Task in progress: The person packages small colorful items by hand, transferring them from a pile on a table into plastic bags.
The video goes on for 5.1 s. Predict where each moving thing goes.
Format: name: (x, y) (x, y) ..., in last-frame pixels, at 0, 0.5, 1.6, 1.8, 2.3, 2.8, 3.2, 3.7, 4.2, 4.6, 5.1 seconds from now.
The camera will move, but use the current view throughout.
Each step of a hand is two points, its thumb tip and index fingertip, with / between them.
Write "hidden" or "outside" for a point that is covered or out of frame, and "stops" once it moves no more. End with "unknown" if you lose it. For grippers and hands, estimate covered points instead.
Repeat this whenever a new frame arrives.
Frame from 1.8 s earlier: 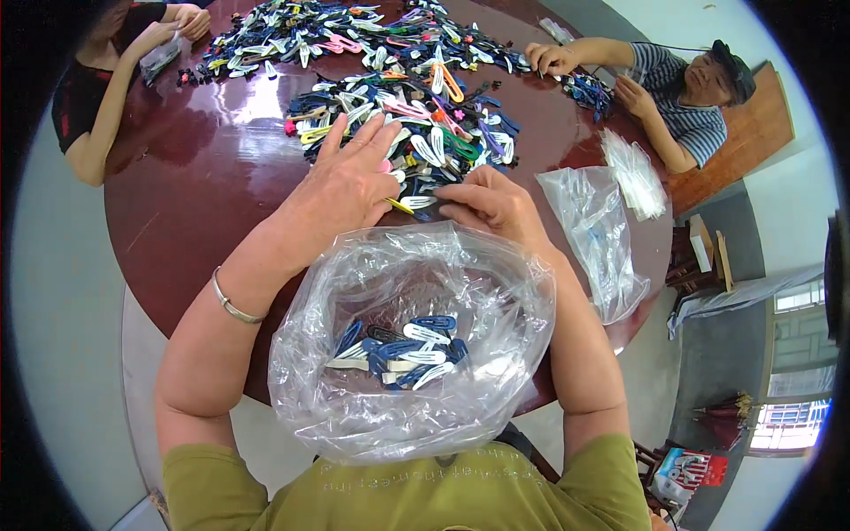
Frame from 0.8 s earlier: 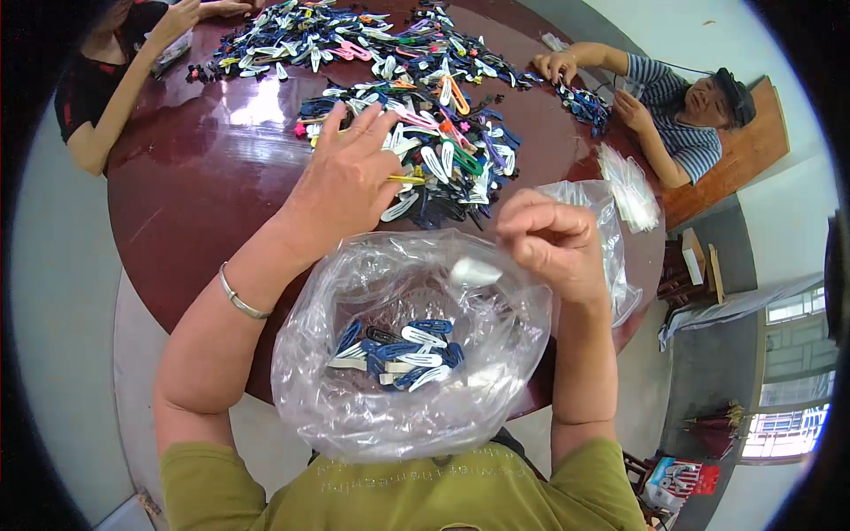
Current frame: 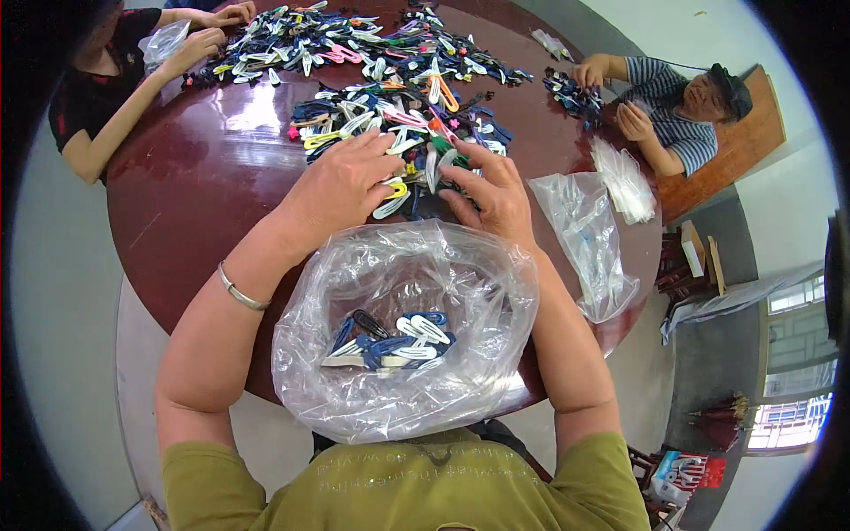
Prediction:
white snap hair clip: hidden hidden hidden hidden hidden (473, 176) (455, 230) (424, 320) stops
navy snap hair clip: hidden hidden hidden hidden hidden hidden hidden (455, 186) (490, 178) hidden hidden
left hand: (385, 190)/(396, 162) (383, 191)/(396, 166) (384, 171)/(391, 163) (384, 171)/(392, 164) (386, 174)/(392, 167) (382, 157)/(387, 149) (380, 159)/(383, 149) (380, 171)/(383, 155) (377, 170)/(374, 155) stops
right hand: (448, 197)/(447, 165) (458, 190)/(458, 165) (449, 214)/(437, 194) (446, 217)/(435, 197) (443, 233)/(434, 211) (474, 189)/(476, 181) (493, 196)/(491, 183) (471, 190)/(473, 181) (508, 181)/(505, 186) (468, 201)/(470, 193) (476, 193)/(478, 183)

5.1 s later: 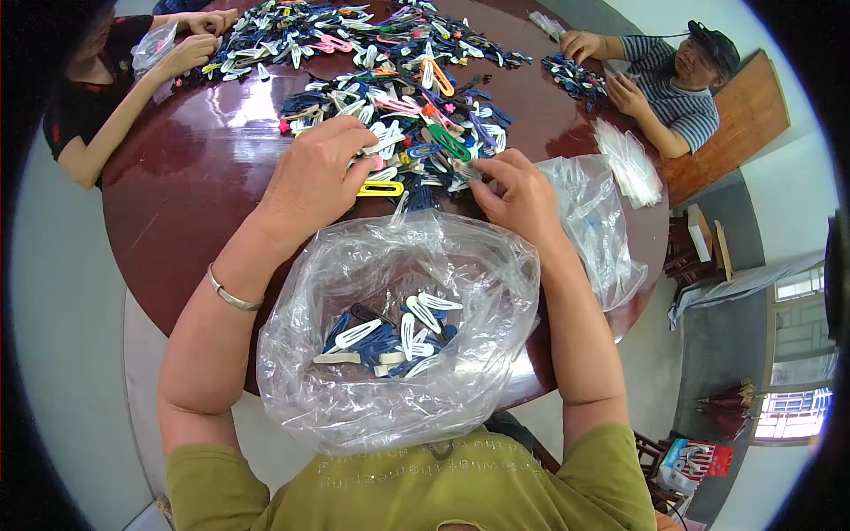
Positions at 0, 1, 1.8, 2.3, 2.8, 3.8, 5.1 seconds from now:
white snap hair clip: hidden (463, 179) (502, 185) hidden hidden hidden hidden
beige flat hair clip: hidden hidden (391, 141) (425, 182) (497, 195) (393, 316) (393, 316)
white snap hair clip: hidden hidden (467, 198) (467, 198) (467, 198) (502, 183) (375, 321)
left hand: (373, 161)/(369, 145) (374, 156)/(366, 146) (366, 148)/(367, 138) (403, 185)/(402, 170) (373, 155)/(371, 137) (365, 185)/(358, 171) (377, 237)/(345, 132)
right hand: (476, 180)/(478, 170) (479, 186)/(479, 164) (513, 192)/(503, 186) (448, 200)/(448, 182) (518, 196)/(518, 187) (520, 208)/(517, 202) (488, 231)/(509, 158)

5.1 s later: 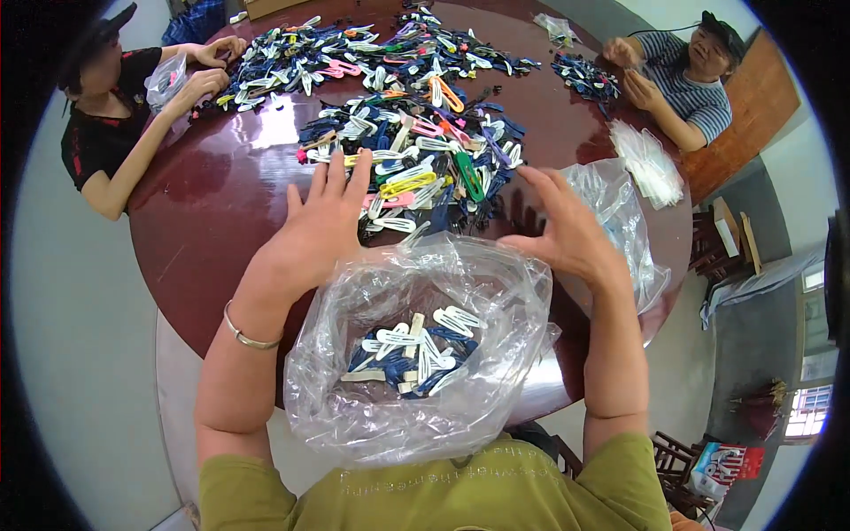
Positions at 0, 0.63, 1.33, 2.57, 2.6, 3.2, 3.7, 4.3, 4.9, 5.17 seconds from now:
yellow hair clip: (408, 185) (408, 185) (408, 185) (428, 307) (412, 326) stops
pink hair clip: (396, 200) (396, 200) (396, 200) (396, 200) (396, 200) (425, 205) (445, 185) (449, 330) stops
green hair clip: (469, 175) (490, 173) (511, 212) hidden hidden hidden hidden hidden hidden hidden
white snap hair clip: hidden hidden hidden hidden hidden hidden (444, 209) (444, 209) (444, 208) (473, 180)
left hand: (398, 257)/(360, 156) (421, 235)/(404, 149) (406, 241)/(386, 157) (372, 246)/(342, 175) (373, 247)/(342, 179) (397, 221)/(380, 202) (399, 216)/(385, 189) (398, 194)/(390, 189) (368, 186)/(351, 165) (336, 213)/(315, 188)
right hand: (506, 245)/(523, 170) (465, 237)/(484, 168) (474, 208)/(477, 189) (496, 228)/(490, 212) (492, 214)/(487, 200) (452, 218)/(448, 196) (476, 183)/(466, 185) (473, 205)/(471, 194) (463, 212)/(472, 206) (492, 187)/(497, 193)

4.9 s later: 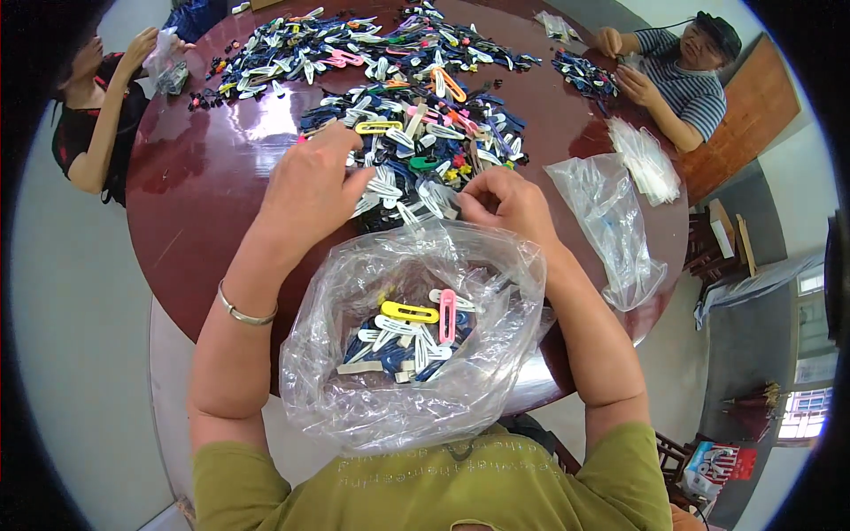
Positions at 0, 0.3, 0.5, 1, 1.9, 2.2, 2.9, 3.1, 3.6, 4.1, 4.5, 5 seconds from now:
tan flat hair clip: hidden hidden (479, 165) (479, 165) (482, 167) (499, 163) (399, 327) stops
white snap hair clip: (445, 198) (475, 170) (442, 256) hidden hidden hidden hidden hidden hidden hidden hidden hidden
white snap hair clip: hidden (488, 214) (488, 214) (489, 207) (408, 300) stops
left hand: (370, 173)/(354, 153) (338, 200)/(317, 175) (350, 224)/(334, 193) (373, 215)/(370, 183) (368, 224)/(360, 192) (367, 221)/(359, 192) (394, 233)/(395, 210) (402, 227)/(406, 212) (401, 212)/(399, 206) (397, 192)/(394, 188) (402, 196)/(401, 192) (372, 168)/(348, 146)
right hand: (464, 202)/(472, 196) (493, 177)/(498, 184) (498, 188)/(500, 187) (509, 223)/(512, 215) (504, 189)/(515, 181) (514, 180)/(524, 178) (468, 219)/(468, 207) (453, 220)/(455, 201) (470, 198)/(470, 192) (469, 215)/(471, 203) (466, 219)/(473, 211) (470, 217)/(476, 212)

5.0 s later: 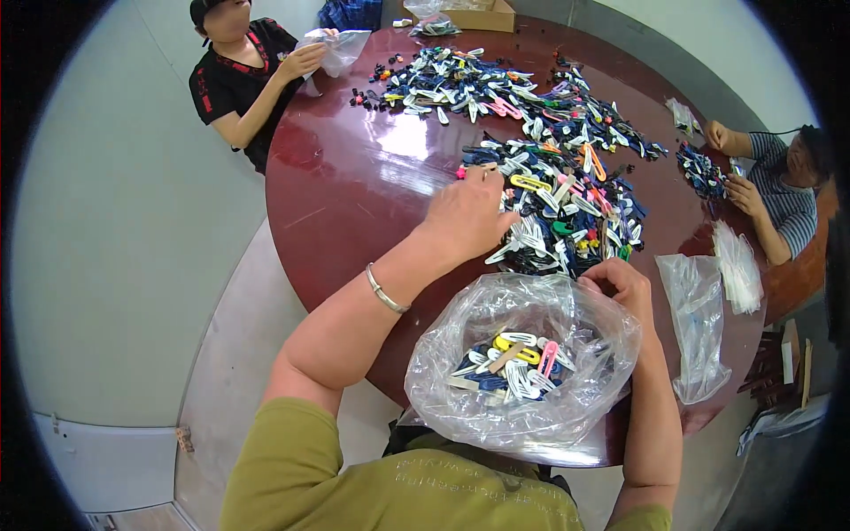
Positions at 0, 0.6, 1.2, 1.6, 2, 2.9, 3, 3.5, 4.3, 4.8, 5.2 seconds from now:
beige flat hair clip: hidden hidden hidden hidden hidden hidden hidden (633, 259) (530, 376) (530, 376) hidden
white snap hair clip: hidden hidden hidden hidden hidden hidden hidden hidden hidden (626, 249) (509, 343)
left hand: (514, 217)/(497, 191) (536, 242)/(532, 213) (544, 246)/(544, 217) (547, 252)/(558, 232) (544, 257)/(551, 252) (527, 230)/(523, 221) (525, 233)/(520, 223) (494, 228)/(483, 207) (503, 268)/(495, 242) (507, 253)/(508, 228) (512, 257)/(507, 236)
right hand: (583, 284)/(589, 281) (602, 266)/(607, 268) (610, 256)/(612, 256) (582, 263)/(582, 250) (568, 271)/(568, 260) (582, 286)/(583, 276) (582, 287)/(584, 277) (625, 265)/(624, 263) (576, 294)/(580, 285) (627, 270)/(628, 259) (592, 279)/(595, 267)

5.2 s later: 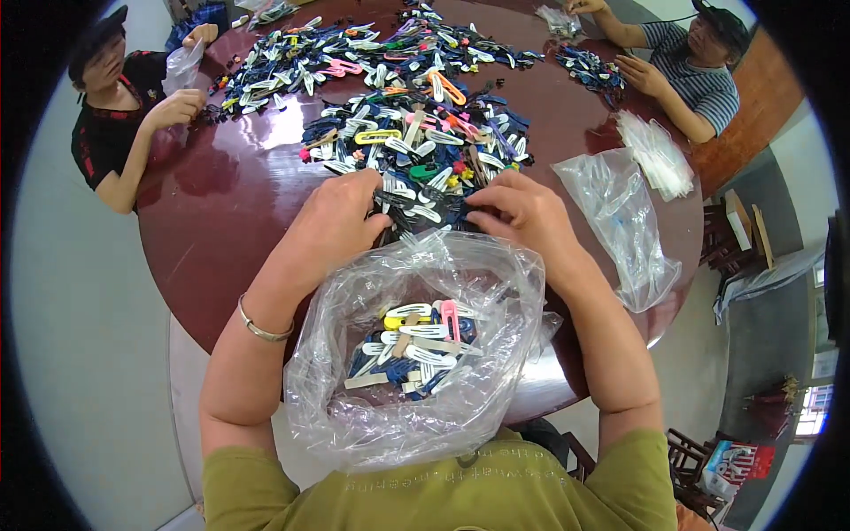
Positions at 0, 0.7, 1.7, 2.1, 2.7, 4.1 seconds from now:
left hand: (380, 221)/(368, 201) (391, 215)/(381, 194) (392, 221)/(378, 199) (370, 229)/(357, 231) (369, 244)/(380, 223) (367, 224)/(362, 205)
right hand: (478, 214)/(477, 199) (478, 217)/(479, 205) (471, 207)/(465, 188) (457, 213)/(451, 197) (507, 180)/(517, 168) (459, 199)/(462, 183)

